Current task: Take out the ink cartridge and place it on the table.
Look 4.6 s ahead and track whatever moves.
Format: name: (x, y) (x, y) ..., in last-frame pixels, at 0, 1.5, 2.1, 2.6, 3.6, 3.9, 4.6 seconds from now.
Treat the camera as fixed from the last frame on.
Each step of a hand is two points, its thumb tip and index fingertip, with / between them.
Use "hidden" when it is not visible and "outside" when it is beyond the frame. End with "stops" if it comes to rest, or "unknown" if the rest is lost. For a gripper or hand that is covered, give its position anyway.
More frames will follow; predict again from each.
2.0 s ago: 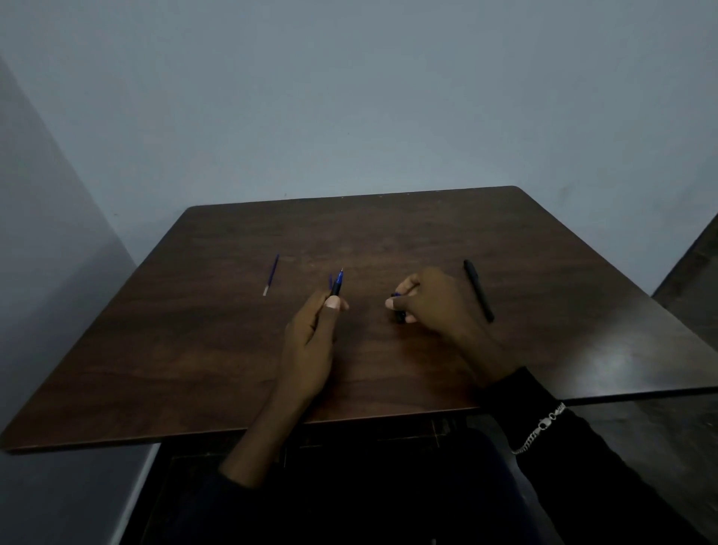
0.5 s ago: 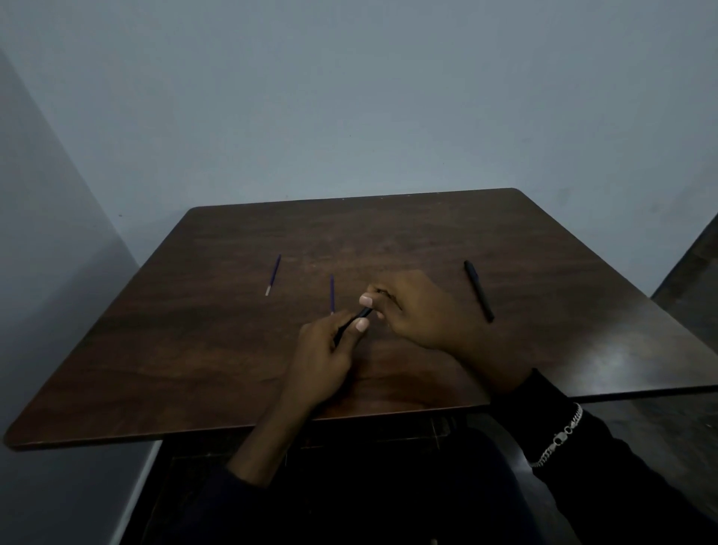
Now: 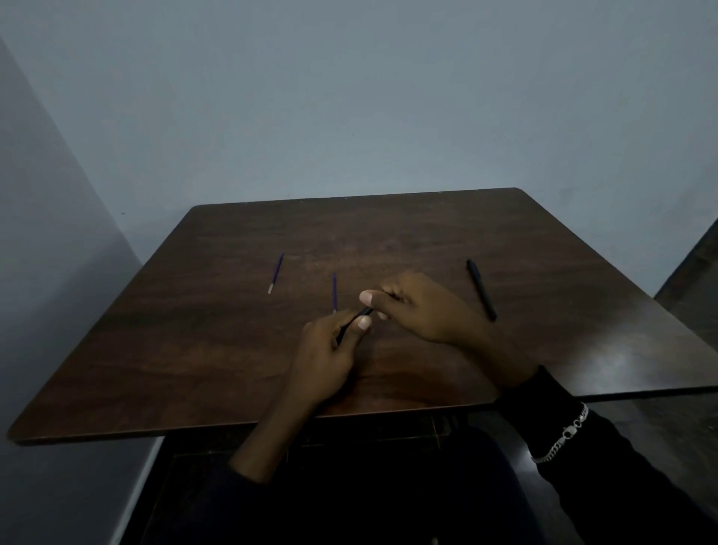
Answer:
blue pen tip section: (370, 308) (379, 302) (381, 302) (383, 302) (379, 299) (376, 298) (424, 242)
left hand: (364, 313)/(376, 318) (363, 317)/(355, 344) (364, 319)/(359, 343) (367, 319)/(364, 342) (365, 318)/(359, 341) (363, 320)/(363, 334) (360, 315)/(373, 318)
right hand: (364, 292)/(385, 320) (372, 303)/(370, 306) (368, 307)/(367, 304) (369, 311)/(364, 304) (369, 309)/(368, 295) (369, 303)/(371, 306) (419, 239)/(414, 242)

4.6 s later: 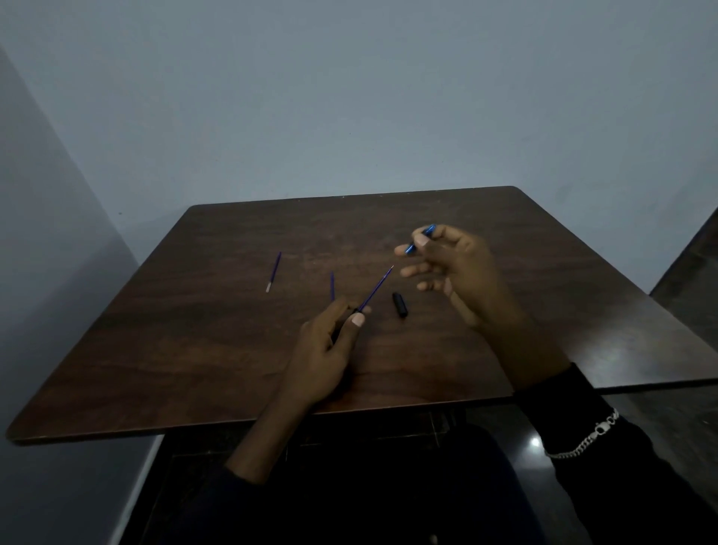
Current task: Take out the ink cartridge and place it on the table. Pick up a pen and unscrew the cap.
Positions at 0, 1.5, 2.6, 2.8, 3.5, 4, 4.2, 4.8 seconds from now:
dark pen barrel: (338, 330) (326, 322) (260, 321) (221, 318) (223, 322) (235, 316) (238, 317) (253, 321)
blue pen tip section: (421, 239) (407, 302) stops
blue ink cartridge: (375, 290) (356, 281) (326, 255) (292, 275) (283, 274) stops
left hand: (358, 312)/(370, 315) (345, 302)/(354, 307) (277, 303)/(286, 309) (235, 301)/(246, 307) (236, 303)/(248, 308) (235, 312)/(252, 327) (237, 314)/(253, 331) (257, 316)/(270, 328)
right hand: (416, 236)/(411, 239) (406, 266)/(407, 285) (327, 242)/(330, 246) (293, 264)/(296, 264) (282, 255)/(286, 259) (332, 270)/(337, 274) (329, 285)/(338, 291) (328, 277)/(337, 285)

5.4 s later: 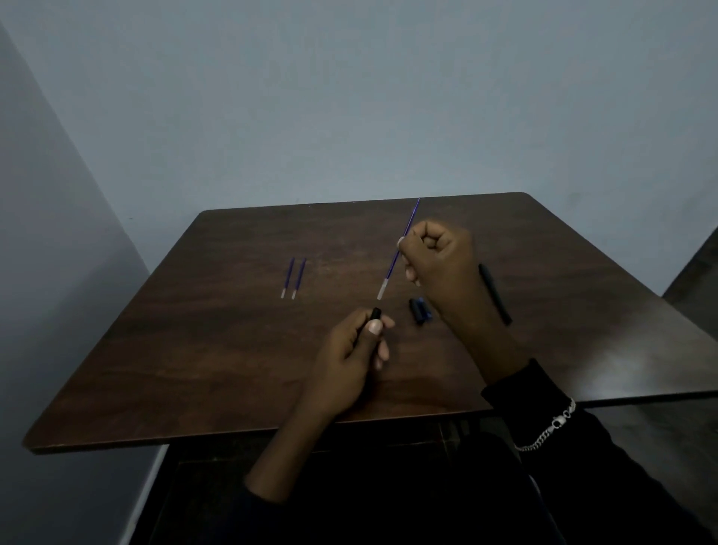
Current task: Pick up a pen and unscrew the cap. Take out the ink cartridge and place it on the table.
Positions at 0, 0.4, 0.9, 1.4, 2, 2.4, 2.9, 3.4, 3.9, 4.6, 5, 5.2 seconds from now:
blue pen tip section: (424, 309) (424, 309) (424, 309) (424, 309) (424, 309) (426, 311) (435, 314) (419, 250) (410, 260) (392, 289) (394, 297) (401, 308)
blue ink cartridge: (399, 248) (400, 262) (392, 284) (392, 298) (392, 295) (391, 295) (390, 294) (395, 297) (394, 296) hidden hidden hidden
left hand: (377, 319)/(394, 325) (379, 316)/(397, 322) (380, 308)/(387, 333) (381, 313)/(393, 322) (379, 314)/(392, 323) (378, 314)/(391, 325) (378, 314)/(392, 325) (380, 316)/(394, 327) (380, 316)/(393, 327) (381, 316)/(393, 328) (383, 318)/(390, 337) (391, 323)/(387, 347)
right hand: (404, 240)/(407, 257) (401, 260)/(403, 272) (384, 292)/(389, 303) (391, 284)/(391, 297) (438, 280)/(442, 288) (427, 296)/(425, 300) (430, 299)/(435, 297) (419, 244)/(413, 249) (411, 256)/(405, 258) (395, 289)/(391, 288) (396, 294)/(392, 296) (391, 292)/(420, 315)

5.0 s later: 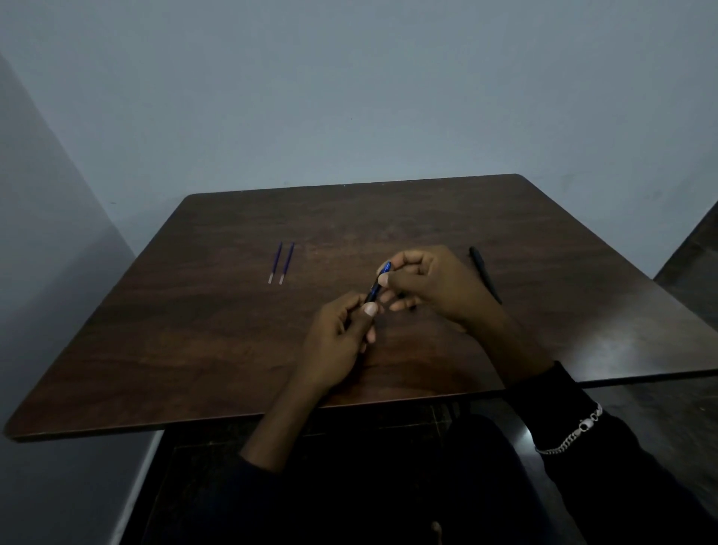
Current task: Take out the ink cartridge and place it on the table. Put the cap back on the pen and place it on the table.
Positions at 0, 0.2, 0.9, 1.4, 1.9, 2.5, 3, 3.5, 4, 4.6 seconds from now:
dark pen barrel: (361, 309) (361, 319) (359, 320) (360, 320) (360, 318) (358, 308) (358, 310) (358, 309) (355, 309) (396, 301)
dark pen cap: hidden hidden hidden hidden hidden (400, 292) (401, 235) (390, 246) (372, 276) (402, 269)
left hand: (369, 303)/(376, 321) (377, 307)/(373, 332) (379, 307)/(375, 332) (378, 308)/(373, 335) (378, 305)/(373, 331) (363, 297)/(378, 306) (364, 298)/(379, 308) (363, 298)/(377, 309) (360, 300)/(370, 315) (400, 290)/(395, 312)
right hand: (383, 278)/(379, 280) (377, 276)/(406, 299) (379, 277)/(383, 283) (380, 282)/(391, 297) (377, 272)/(402, 297) (395, 297)/(403, 280) (402, 235)/(398, 225) (393, 245)/(393, 231) (376, 273)/(378, 262) (428, 253)/(430, 253)

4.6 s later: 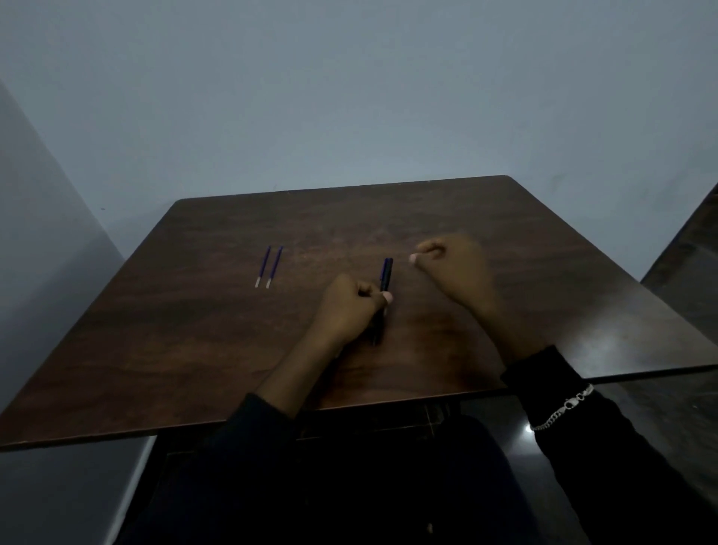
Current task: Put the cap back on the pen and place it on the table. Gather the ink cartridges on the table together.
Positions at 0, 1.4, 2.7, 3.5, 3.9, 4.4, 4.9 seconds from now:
dark pen barrel: (381, 303) (449, 291) (447, 287) (447, 287) hidden hidden hidden
dark pen cap: (387, 272) (437, 263) (433, 262) (433, 262) hidden hidden hidden
blue ink cartridge: (263, 266) (263, 266) (263, 267) (310, 289) (376, 295) (399, 290) (399, 288)
blue ink cartridge: (275, 266) (275, 266) (273, 267) (328, 288) (400, 294) (412, 286) (412, 285)
left hand: (386, 293)/(381, 315) (439, 271)/(432, 271) (265, 262)/(251, 269) (312, 282)/(303, 278) (372, 292)/(369, 293) (401, 278)/(394, 284) (395, 273)/(392, 284)
right hand: (413, 256)/(415, 255) (457, 273)/(467, 284) (277, 261)/(285, 269) (316, 267)/(326, 279) (402, 280)/(412, 284) (393, 262)/(418, 277) (400, 262)/(422, 278)

